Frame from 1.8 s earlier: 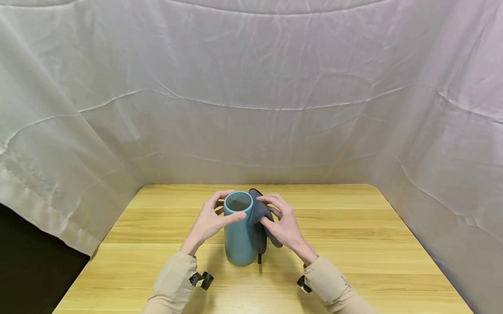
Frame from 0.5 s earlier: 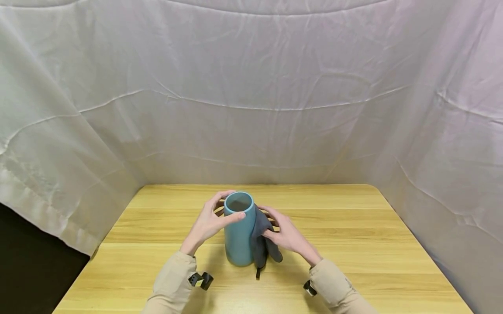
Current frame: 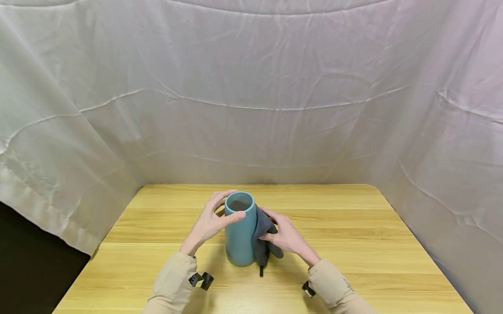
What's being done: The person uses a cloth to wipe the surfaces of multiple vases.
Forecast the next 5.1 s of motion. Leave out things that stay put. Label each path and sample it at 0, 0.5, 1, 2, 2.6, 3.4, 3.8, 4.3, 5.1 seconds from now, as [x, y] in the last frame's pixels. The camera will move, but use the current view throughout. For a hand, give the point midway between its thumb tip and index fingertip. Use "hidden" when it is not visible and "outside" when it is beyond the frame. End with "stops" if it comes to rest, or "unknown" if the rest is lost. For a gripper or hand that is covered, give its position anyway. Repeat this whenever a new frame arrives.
dark gray cloth: [265, 237] [265, 235] [266, 235] [266, 234] [265, 230] [263, 217] [264, 218] [266, 228] [265, 229]
right hand: [258, 220] [259, 220] [260, 220] [261, 219] [262, 210] [259, 204] [259, 209] [260, 221] [262, 211]

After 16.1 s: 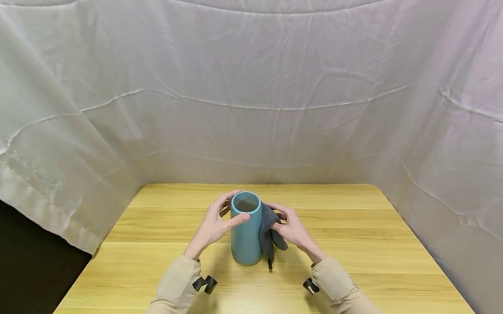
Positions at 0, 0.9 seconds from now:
dark gray cloth: [270, 230] [268, 220]

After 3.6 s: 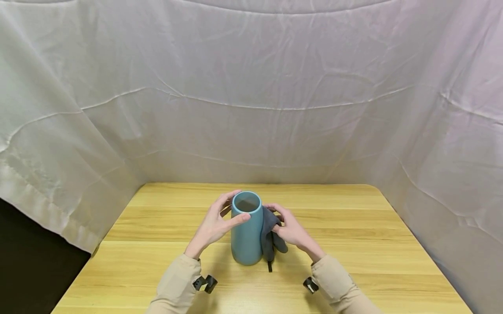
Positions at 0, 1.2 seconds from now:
dark gray cloth: [270, 233] [268, 216]
right hand: [267, 216] [264, 202]

